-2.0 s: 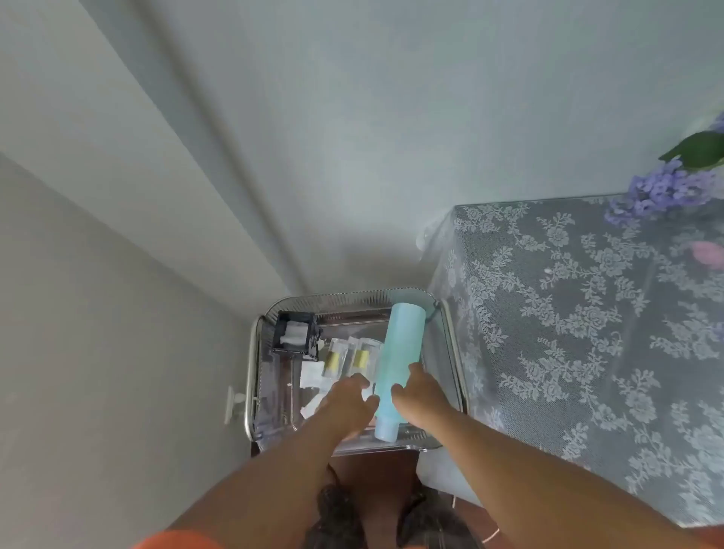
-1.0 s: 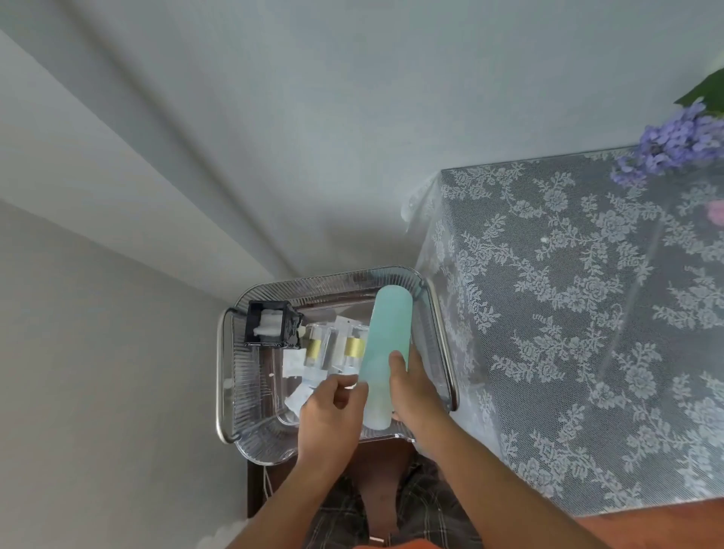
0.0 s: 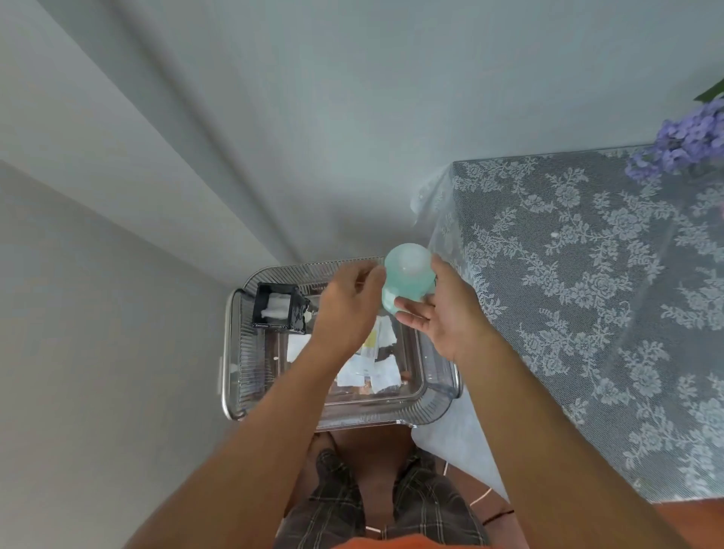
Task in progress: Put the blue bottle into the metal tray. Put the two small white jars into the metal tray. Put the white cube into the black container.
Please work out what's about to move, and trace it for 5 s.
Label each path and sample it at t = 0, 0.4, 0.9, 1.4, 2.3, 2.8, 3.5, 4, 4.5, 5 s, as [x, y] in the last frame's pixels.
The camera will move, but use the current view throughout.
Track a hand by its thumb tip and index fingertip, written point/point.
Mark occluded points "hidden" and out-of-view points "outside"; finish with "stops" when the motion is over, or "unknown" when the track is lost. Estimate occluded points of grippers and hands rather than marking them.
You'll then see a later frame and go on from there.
small white-capped jar with yellow label: [371, 338] [371, 338] [363, 322] [365, 293] stops
small white-capped jar with yellow label: [320, 336] [320, 336] [320, 336] [324, 334] [332, 331] [336, 300] stops
white square cotton pad: [386, 332] [386, 332] [386, 332] [386, 332] [386, 332] [386, 332] [374, 337] [292, 308] [269, 307] [277, 305]
left hand: [379, 267]/[387, 267] [361, 365]/[347, 350] [355, 341]/[347, 330] [365, 293]/[360, 279] [319, 355]/[316, 336] [335, 308]/[324, 284] [338, 347]/[331, 337] [336, 347]/[333, 345] [261, 356]/[250, 352] [265, 306]/[259, 298]
right hand: [429, 260]/[420, 265] [385, 348]/[375, 355] [369, 348]/[360, 349] [372, 308]/[364, 308] [343, 358]/[331, 356] [350, 322]/[341, 316] [381, 339]/[385, 337] [309, 307]/[306, 303] [283, 299]/[279, 298] [340, 330]/[338, 324]

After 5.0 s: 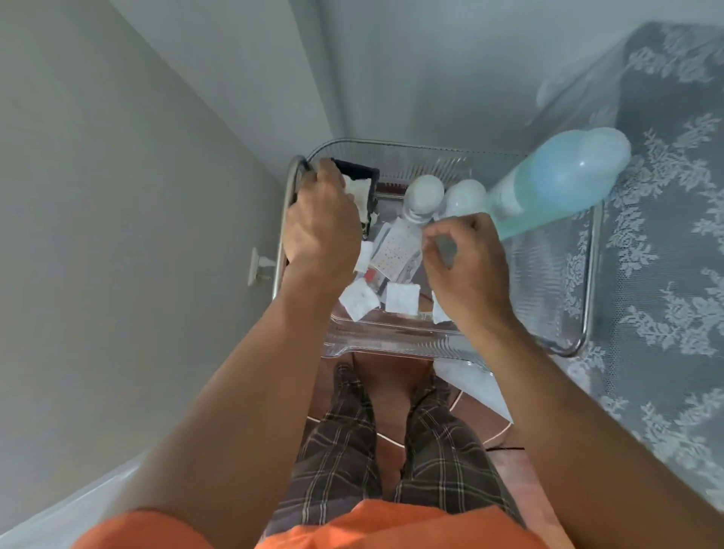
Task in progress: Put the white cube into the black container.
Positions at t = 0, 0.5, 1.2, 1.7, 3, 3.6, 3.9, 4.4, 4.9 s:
white square cotton pad: [440, 309] [446, 304] [434, 298] [340, 189] hidden hidden hidden hidden hidden
white square cotton pad: [364, 256] [364, 256] [363, 252] [357, 257] [354, 183] [351, 194] hidden hidden hidden
white square cotton pad: [402, 299] [402, 299] [402, 299] [402, 299] [397, 297] [404, 280] [348, 192] [345, 195] hidden
white square cotton pad: [359, 299] [359, 299] [359, 299] [359, 299] [359, 299] [359, 299] [359, 299] [356, 249] [354, 194]
left hand: [337, 189]/[330, 177] [368, 193]/[358, 197] [368, 259]/[362, 253] [346, 268]/[344, 259] [376, 217]/[357, 199] [355, 242]/[355, 256] [359, 295]/[348, 264] [353, 289]/[355, 266] [327, 173]/[339, 169]
right hand: [428, 242]/[427, 234] [454, 296]/[456, 284] [440, 289]/[442, 293] [350, 177]/[351, 185] [412, 289]/[417, 278] [417, 271]/[422, 275] [368, 175]/[373, 181] [365, 170]/[371, 170] [442, 326]/[438, 323]

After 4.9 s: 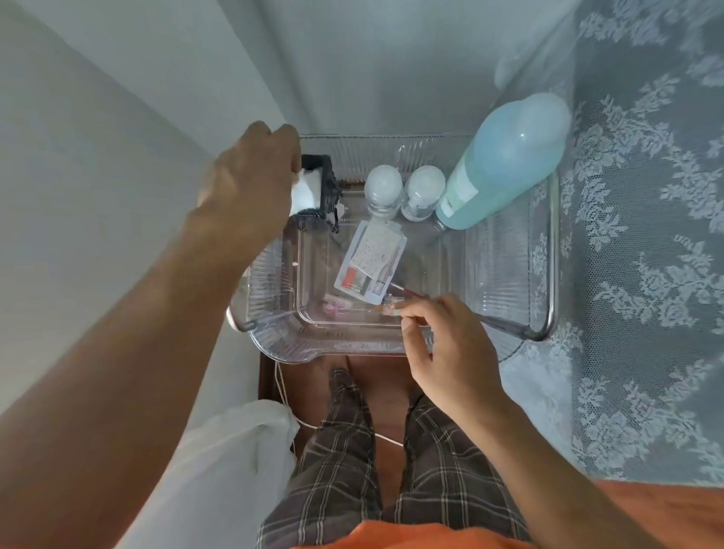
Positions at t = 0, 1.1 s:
left hand: [277, 170]/[287, 166] [355, 244]/[347, 240]
right hand: [410, 320]/[408, 317] [402, 296]/[414, 250]

